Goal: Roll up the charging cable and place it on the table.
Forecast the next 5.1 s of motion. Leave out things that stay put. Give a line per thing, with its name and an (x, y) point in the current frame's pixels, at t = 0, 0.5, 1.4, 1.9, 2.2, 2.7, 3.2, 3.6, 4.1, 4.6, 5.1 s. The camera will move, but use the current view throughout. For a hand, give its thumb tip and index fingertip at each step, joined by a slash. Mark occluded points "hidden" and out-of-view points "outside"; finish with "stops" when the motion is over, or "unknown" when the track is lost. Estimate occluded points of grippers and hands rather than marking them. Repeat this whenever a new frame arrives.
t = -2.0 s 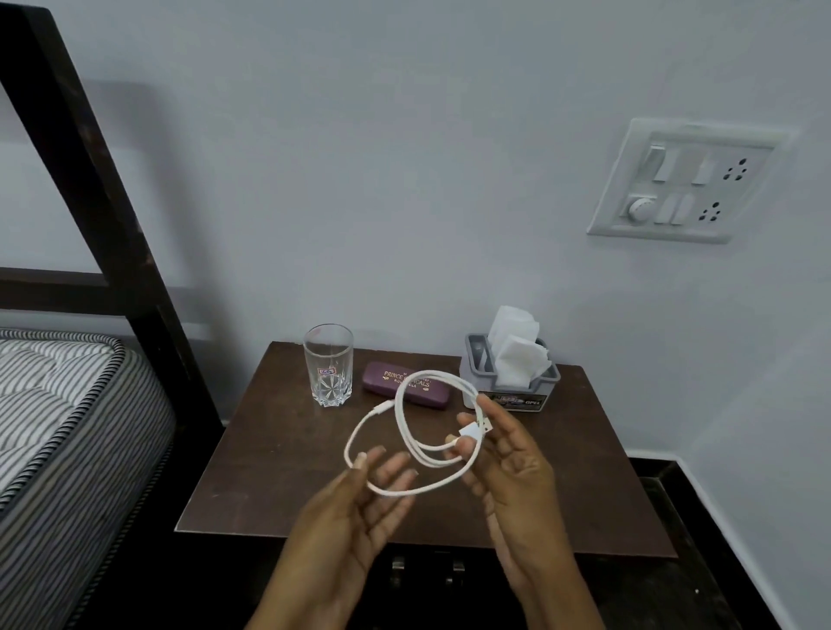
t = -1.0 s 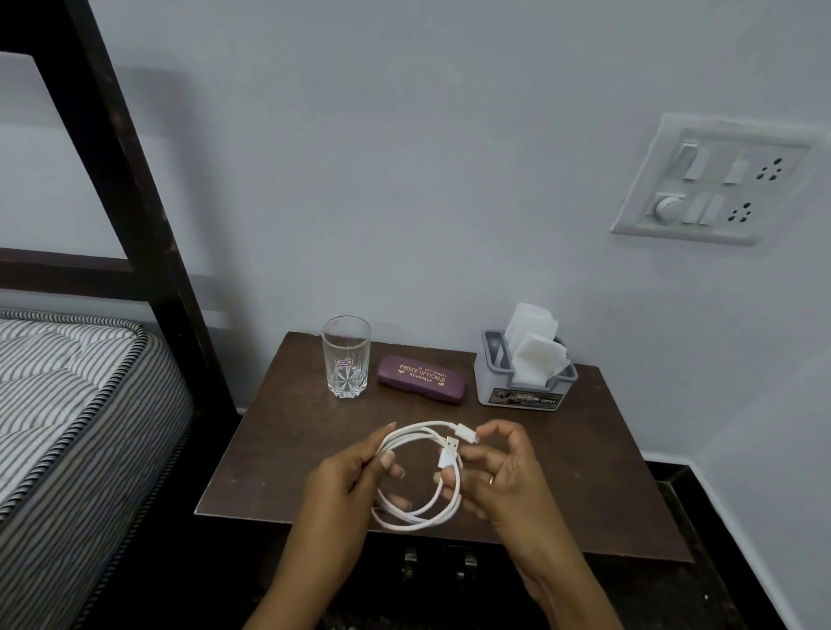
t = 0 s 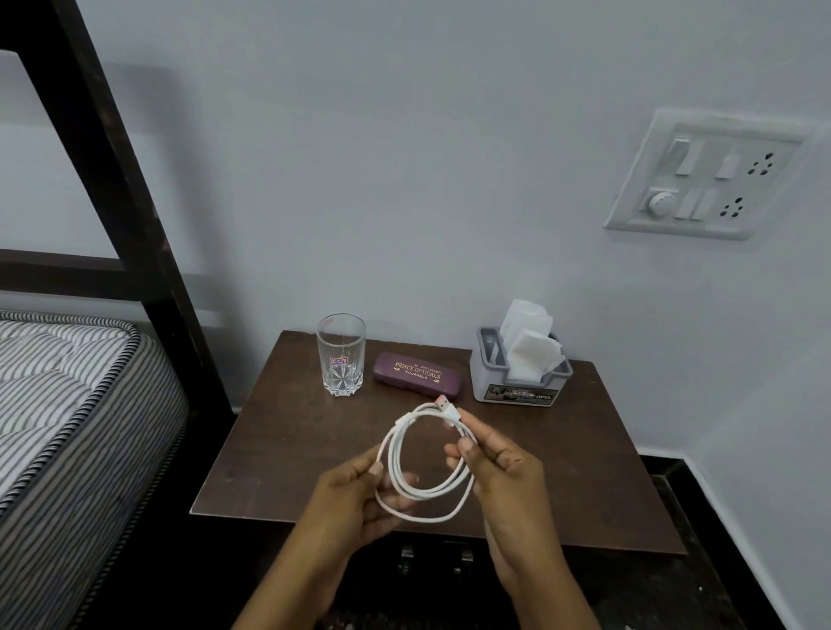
white charging cable: (427, 460) (425, 476) (419, 482) (412, 494) (412, 501) (406, 490) (407, 496) (387, 474) (405, 473) (377, 458) (367, 455)
left hand: (388, 459)/(413, 443) (415, 468)/(419, 447) (351, 423)/(370, 433) (375, 453)/(388, 454) (405, 449)/(419, 483) (382, 436)/(386, 461) (386, 452)/(396, 462) (355, 436)/(363, 434) (368, 440)/(376, 440) (336, 437)/(346, 428) (323, 442)/(327, 431)
right hand: (458, 444)/(450, 412) (453, 455)/(440, 423) (455, 462)/(436, 434) (437, 461)/(416, 437) (433, 462)/(413, 436) (427, 456)/(414, 438) (427, 455)/(409, 444) (420, 455)/(420, 434) (423, 454)/(421, 438) (410, 444)/(411, 445) (408, 453)/(408, 453)

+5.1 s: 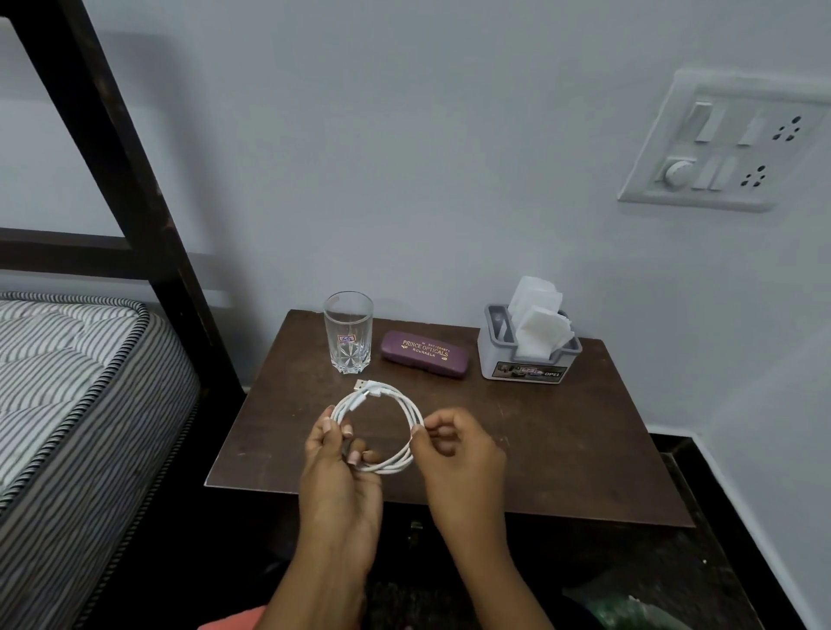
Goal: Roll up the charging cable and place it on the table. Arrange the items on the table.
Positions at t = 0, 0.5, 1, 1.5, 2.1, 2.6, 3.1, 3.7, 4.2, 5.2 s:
white charging cable: (377, 429) (374, 418) (404, 438) (407, 446) (414, 446) (414, 448) (426, 426) (421, 420) stops
left hand: (333, 416)/(336, 406) (328, 406)/(333, 401) (362, 411)/(369, 409) (365, 416)/(367, 410) (376, 418)/(388, 409) (393, 430)/(396, 424) (414, 417)/(407, 411) (391, 369)/(378, 357) (410, 339)/(380, 326) (336, 334)/(315, 331)
right hand: (417, 427)/(417, 427) (441, 410)/(460, 400) (434, 417)/(425, 403) (418, 407)/(429, 393) (434, 422)/(432, 402) (439, 427)/(436, 418) (443, 409)/(444, 404) (450, 385)/(464, 377) (458, 364)/(470, 358) (399, 345)/(417, 320)

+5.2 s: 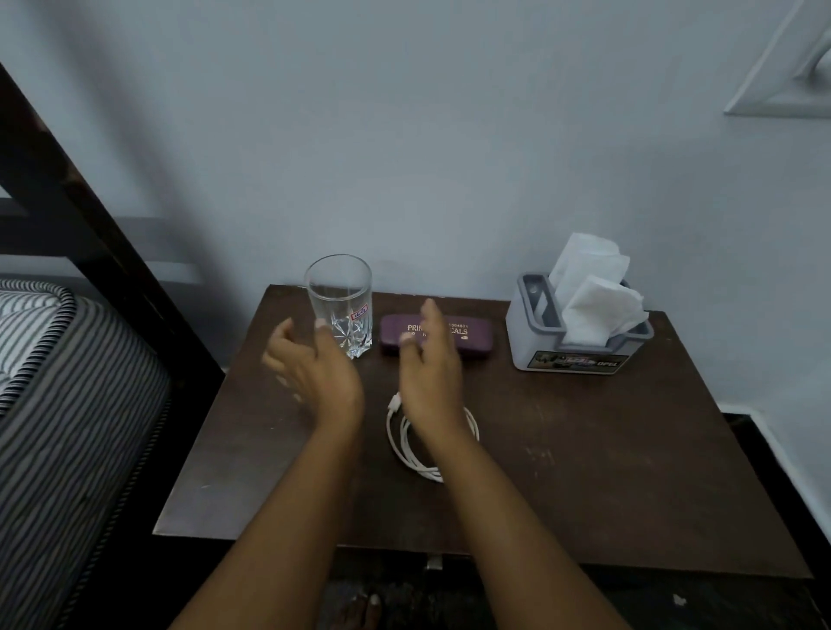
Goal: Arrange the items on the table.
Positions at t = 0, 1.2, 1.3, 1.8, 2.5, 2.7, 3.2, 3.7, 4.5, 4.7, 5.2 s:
white charging cable: (422, 442) (422, 442) (422, 442) (422, 442) (422, 442) (422, 442) (432, 437) (450, 407) (444, 412) stops
clear drinking glass: (341, 307) (581, 352) (613, 382) (606, 409) stops
left hand: (318, 324)/(292, 319) (486, 317)/(552, 337) (527, 339)/(597, 364) (548, 371)/(595, 389) (471, 445)/(441, 378) (440, 501)/(369, 397) (409, 433)/(419, 410) (393, 437)/(398, 422) (424, 400)/(422, 403) (425, 398)/(436, 404) (440, 395)/(426, 383)
right hand: (404, 336)/(427, 299) (558, 404)/(600, 348) (589, 429)/(633, 375) (587, 453)/(637, 401) (514, 533)/(539, 474) (449, 493)/(499, 410) (437, 443)/(452, 413) (479, 418)/(485, 398) (479, 409)/(467, 378) stops

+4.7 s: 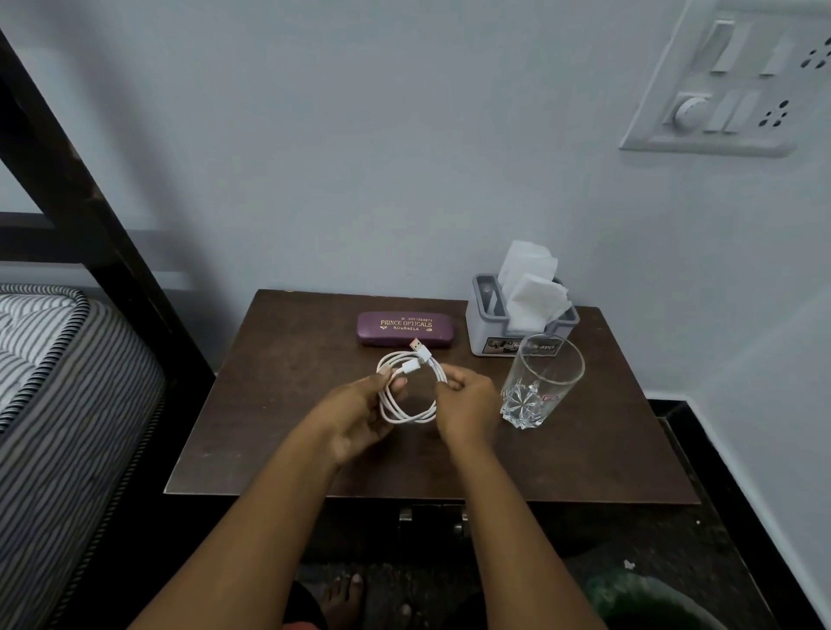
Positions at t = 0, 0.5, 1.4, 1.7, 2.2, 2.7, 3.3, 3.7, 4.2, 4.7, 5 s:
white charging cable: (412, 386) (406, 386) (382, 394) (371, 408) (365, 414) (365, 414) (365, 414) (365, 414) (359, 417) stops
maroon glasses case: (405, 327) (405, 327) (405, 327) (405, 327) (405, 327) (404, 327) (372, 325) stops
left hand: (394, 372)/(402, 376) (406, 368)/(394, 358) (346, 358)/(343, 364) (344, 379)/(351, 361) (321, 372)/(324, 342) (351, 312)/(372, 321) (316, 306)/(340, 319) (324, 355)/(318, 354) (341, 416)/(318, 399) (495, 429)/(485, 367) (512, 434)/(536, 384)
right hand: (438, 388)/(428, 365) (440, 383)/(428, 360) (418, 400)/(406, 377) (391, 405)/(387, 400) (418, 386)/(426, 376) (445, 340)/(461, 324) (416, 332)/(425, 317) (409, 360)/(414, 354) (385, 417)/(394, 395) (532, 442)/(575, 387) (530, 425)/(555, 387)

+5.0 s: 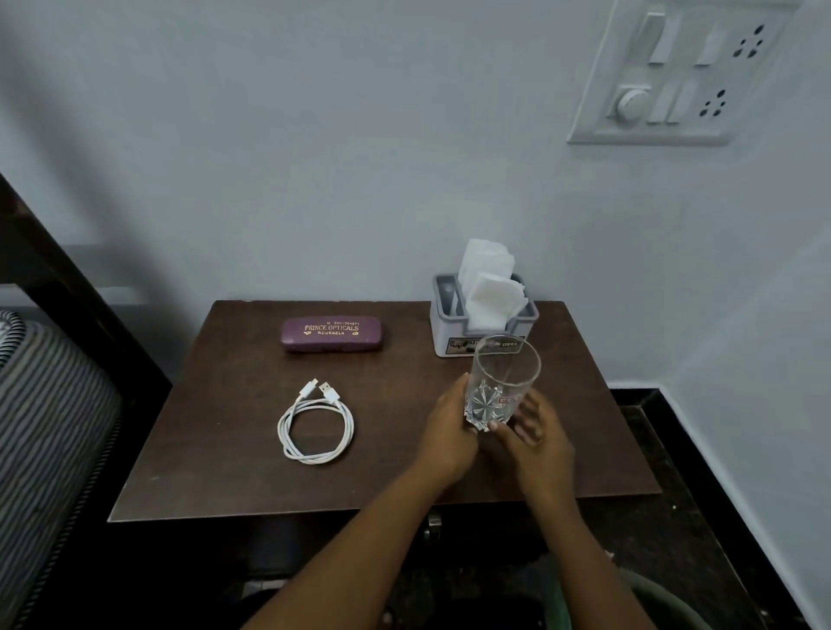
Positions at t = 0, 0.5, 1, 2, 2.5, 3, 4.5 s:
left hand: (472, 435)/(494, 382) (418, 424)/(417, 363) (448, 384)/(432, 331) (464, 464)/(463, 404) (433, 428)/(433, 374) (304, 477)/(266, 404) (330, 474)/(292, 410)
right hand: (491, 425)/(514, 384) (540, 423)/(553, 390) (503, 358)/(513, 325) (487, 455)/(498, 404) (483, 473)/(515, 430) (315, 476)/(336, 404) (339, 472)/(396, 429)

